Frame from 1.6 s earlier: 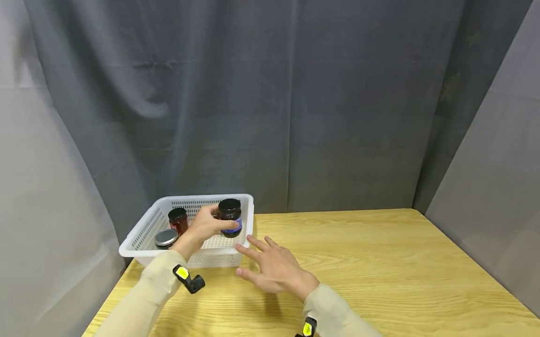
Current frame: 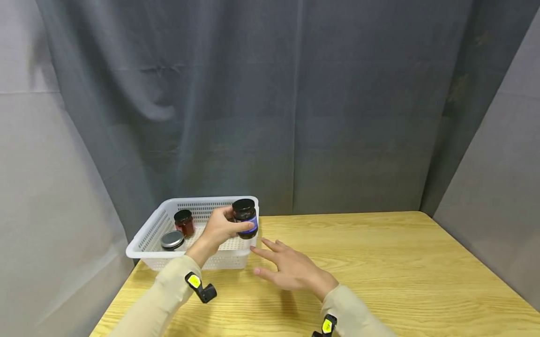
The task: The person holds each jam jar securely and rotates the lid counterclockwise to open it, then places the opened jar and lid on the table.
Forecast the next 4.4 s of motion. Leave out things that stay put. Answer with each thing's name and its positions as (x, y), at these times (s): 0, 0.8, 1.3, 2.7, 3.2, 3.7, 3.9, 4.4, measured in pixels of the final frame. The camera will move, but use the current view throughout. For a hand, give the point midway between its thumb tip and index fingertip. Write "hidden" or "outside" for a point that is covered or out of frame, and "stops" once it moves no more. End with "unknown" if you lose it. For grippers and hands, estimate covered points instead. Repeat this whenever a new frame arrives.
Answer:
dark jam jar with blue label and black lid: (245, 218) (256, 220) (261, 224) (279, 236) (281, 238) (282, 239) stops
left hand: (258, 219) (270, 221) (275, 224) (291, 234) (293, 234) (295, 239) (296, 240) (300, 243)
right hand: (260, 254) (280, 250) (297, 238) (291, 215) (282, 219) (283, 224) (285, 225) (290, 226)

